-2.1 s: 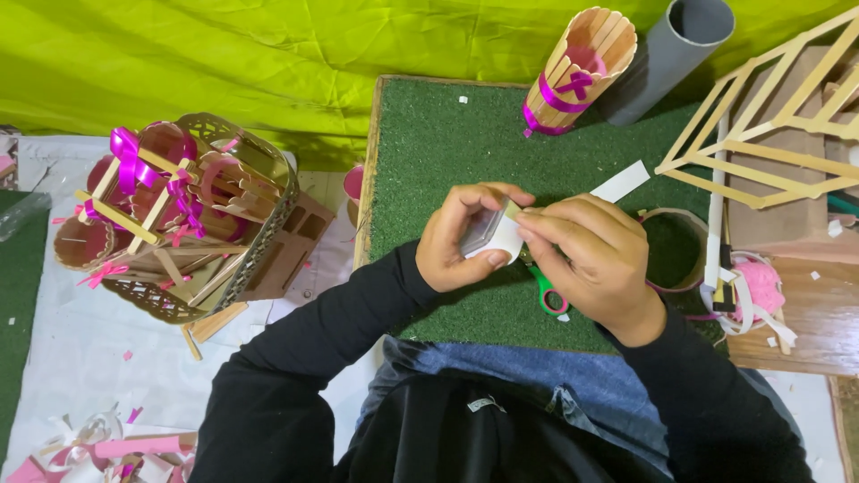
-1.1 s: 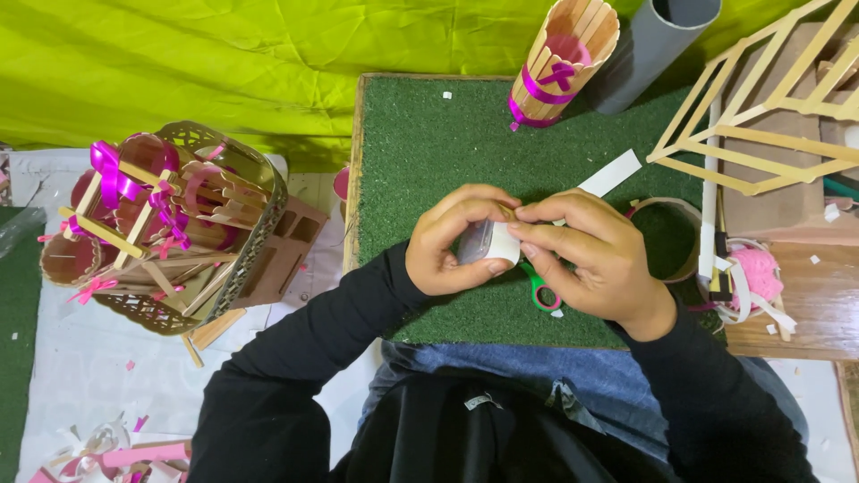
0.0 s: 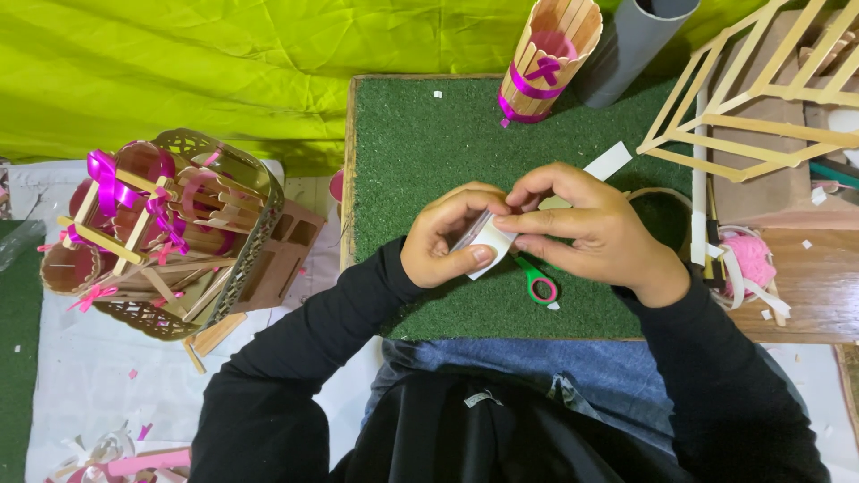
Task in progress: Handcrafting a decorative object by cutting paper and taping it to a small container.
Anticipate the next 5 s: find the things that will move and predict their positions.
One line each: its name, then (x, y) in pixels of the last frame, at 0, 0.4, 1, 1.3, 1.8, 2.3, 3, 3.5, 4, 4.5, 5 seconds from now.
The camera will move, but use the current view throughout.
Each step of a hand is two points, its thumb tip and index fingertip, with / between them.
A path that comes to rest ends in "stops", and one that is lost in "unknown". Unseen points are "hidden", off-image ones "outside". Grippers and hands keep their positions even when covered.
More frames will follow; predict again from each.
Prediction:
small clear plastic container with beads: (479, 239) (477, 242) (476, 234) (474, 202) (474, 191) (502, 219) (503, 214) (500, 199) (489, 207) (498, 210) (499, 208)
folded white paper strip: (493, 247) (491, 249) (484, 237) (479, 202) (471, 184) (467, 243) (485, 254) (472, 225) (491, 194) (529, 192) (536, 199)
left hand: (493, 258)/(507, 215) (493, 263)/(502, 223) (480, 245)/(498, 205) (468, 209)/(477, 164) (456, 202)/(450, 142) (440, 165)/(507, 168) (469, 207)/(501, 178) (465, 201)/(488, 162) (487, 224)/(476, 160) (477, 194)/(491, 180) (480, 198)/(481, 166)
right hand: (514, 239)/(503, 227) (512, 241)/(505, 236) (509, 236)/(501, 219) (506, 217)/(517, 171) (471, 235)/(502, 177) (518, 233)/(506, 207) (525, 245)/(513, 175) (505, 239)/(528, 191) (473, 235)/(494, 173) (475, 252)/(506, 173) (505, 247)/(505, 179)

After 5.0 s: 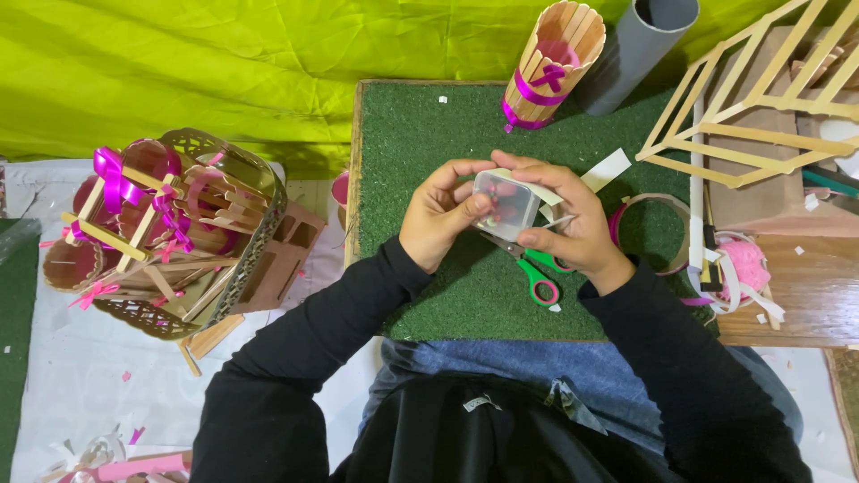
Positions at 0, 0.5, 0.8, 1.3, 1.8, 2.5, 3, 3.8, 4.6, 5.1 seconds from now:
small clear plastic container with beads: (505, 205) (501, 198) (501, 195) (502, 194) (497, 188) (497, 202) (505, 221) (507, 223) (503, 221) (501, 218)
folded white paper strip: (542, 196) (527, 234) (530, 183) (533, 210) (525, 207) (517, 211) (523, 229) (520, 234) (522, 232) (513, 224)
left hand: (486, 196)/(487, 164) (482, 183)/(487, 159) (478, 176)/(487, 159) (482, 182)/(487, 160) (517, 233)/(483, 145) (513, 233)/(504, 163) (513, 254)/(516, 182) (512, 259)/(517, 184) (522, 255)/(520, 183) (510, 237)/(516, 177)
right hand: (511, 243)/(513, 176) (496, 270)/(510, 168) (487, 241)/(510, 160) (487, 236)/(509, 160) (487, 228)/(507, 156) (533, 224)/(518, 174) (541, 226)/(522, 197) (543, 233)/(527, 206) (534, 219)/(527, 203) (523, 210)/(523, 197)

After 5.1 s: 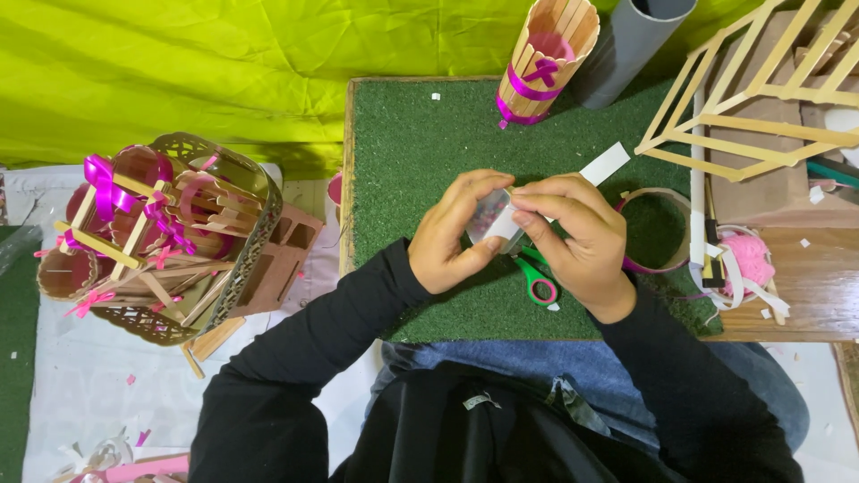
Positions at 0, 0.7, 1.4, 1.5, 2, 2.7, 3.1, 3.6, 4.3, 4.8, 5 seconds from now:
small clear plastic container with beads: (493, 220) (495, 222) (501, 220) (501, 220) (504, 220) (504, 236) (505, 241) (498, 233) (497, 237) (491, 239) (487, 233)
left hand: (502, 239)/(507, 178) (484, 222)/(510, 177) (488, 217)/(511, 176) (484, 217)/(499, 168) (485, 216)/(493, 195) (480, 216)/(496, 204) (481, 218)/(499, 207) (495, 240)/(502, 214) (503, 239)/(505, 215) (494, 228)/(500, 211) (488, 229)/(492, 208)
right hand: (515, 211)/(514, 198) (516, 214)/(513, 200) (520, 222)/(519, 206) (521, 223)/(519, 206) (524, 223)/(523, 207) (523, 246)/(529, 223) (520, 248)/(528, 227) (512, 238)/(520, 217) (511, 240)/(524, 215) (522, 232)/(526, 208) (560, 222)/(564, 197)

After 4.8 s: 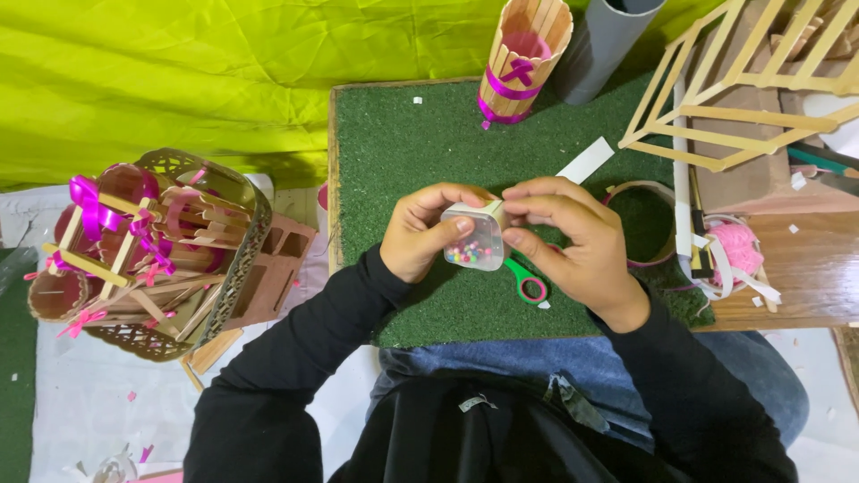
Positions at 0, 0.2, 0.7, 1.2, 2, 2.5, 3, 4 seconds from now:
small clear plastic container with beads: (472, 237) (470, 231) (457, 212) (457, 209) (456, 203) (432, 209) (440, 238) (459, 257)
folded white paper strip: (493, 212) (491, 212) (482, 199) (483, 200) (480, 198) (441, 210) (453, 242) (483, 243)
thin white tape roll with red-printed core: hidden hidden outside outside outside (850, 244) (722, 344) (497, 184)
left hand: (475, 226)/(481, 208) (470, 227)/(473, 205) (442, 198)/(451, 180) (443, 196)/(451, 178) (438, 186)/(449, 174) (416, 183)/(435, 180) (432, 208)/(453, 205) (470, 250)/(479, 236)
right hand: (502, 228)/(505, 204) (540, 216)/(541, 191) outside outside outside unknown

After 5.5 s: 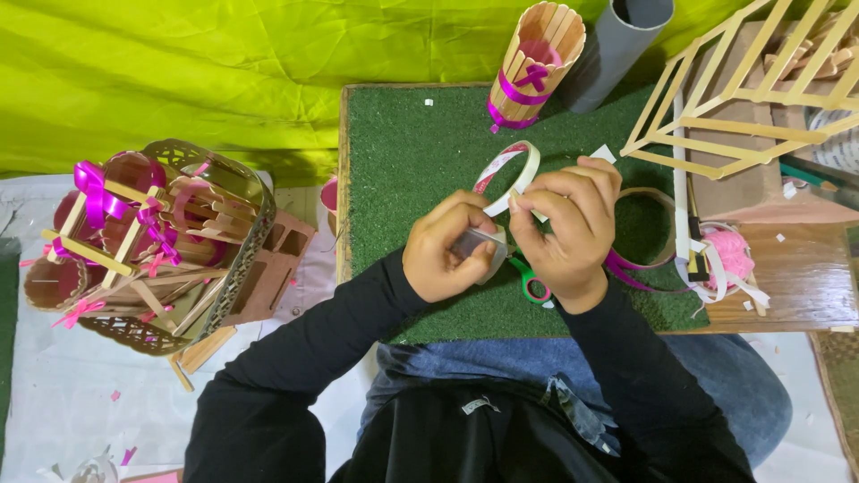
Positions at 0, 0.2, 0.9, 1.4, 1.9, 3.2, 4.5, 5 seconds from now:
small clear plastic container with beads: (479, 251) (479, 250) (473, 255) (458, 231) (463, 224) (466, 235) (451, 241) (456, 239)
folded white paper strip: (498, 248) (497, 250) (495, 256) (471, 237) (475, 231) (483, 242) (464, 247) (470, 243)
thin white tape roll with red-printed core: (507, 178) (509, 179) (784, 278) outside hidden hidden hidden hidden
thin white tape roll: (734, 260) (734, 260) (734, 260) (734, 260) (734, 260) outside (514, 174) (504, 164)
tangle of white tape backing scraps: (748, 284) (748, 284) (748, 284) (748, 284) (748, 284) (813, 257) (518, 226) (553, 212)
left hand: (495, 243)/(491, 236) (495, 248)/(494, 237) (473, 250)/(488, 242) (453, 214)/(470, 209) (457, 207)/(474, 202) (460, 223)/(480, 215) (444, 214)/(462, 212) (449, 217)/(466, 211)
right hand: (510, 189)/(517, 202) (515, 197)/(531, 202) (837, 307)/outside outside outside (817, 286)/(840, 267) (534, 240)/(532, 209) (567, 239)/(567, 253)

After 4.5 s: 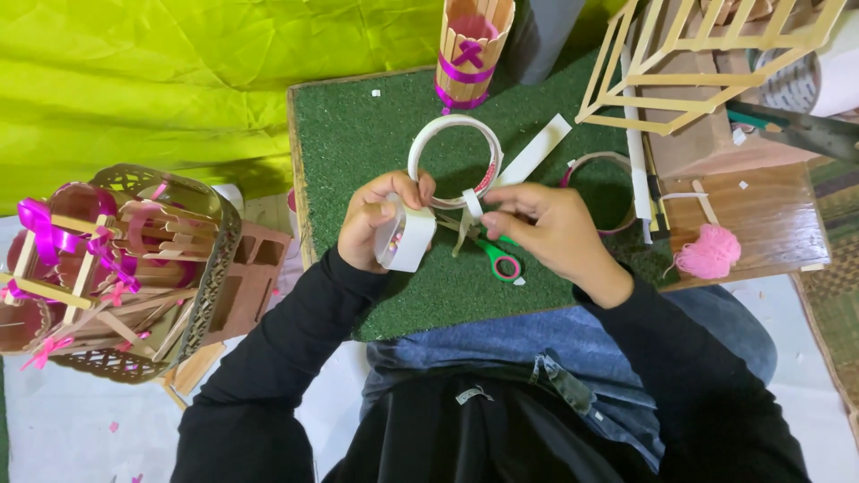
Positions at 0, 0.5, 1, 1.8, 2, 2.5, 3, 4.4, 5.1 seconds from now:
small clear plastic container with beads: (403, 236) (404, 233) (383, 231) (384, 229) (396, 239) (406, 247) (421, 238) (443, 259) (444, 259)
folded white paper strip: (416, 240) (419, 235) (383, 234) (382, 231) (400, 243) (412, 255) (434, 242) (483, 279) (487, 279)
thin white tape roll: (455, 161) (442, 151) (450, 162) (451, 158) (458, 159) (471, 167) (552, 238) hidden hidden
tangle of white tape backing scraps: (468, 212) (498, 194) (577, 181) hidden hidden hidden hidden hidden hidden
left hand: (390, 210)/(411, 206) (393, 212)/(412, 204) (367, 200)/(394, 198) (368, 192)/(396, 195) (385, 203)/(411, 206) (395, 216)/(424, 220) (413, 213)/(435, 206) (430, 228)/(459, 192) (434, 232)/(463, 194)
right hand: (485, 224)/(481, 193) (514, 219)/(517, 233) (584, 174)/(595, 150) (523, 186)/(527, 185) (540, 184)/(543, 189) (554, 196)/(565, 191) (555, 164)/(580, 142) (465, 201)/(485, 195) (467, 197)/(485, 194)

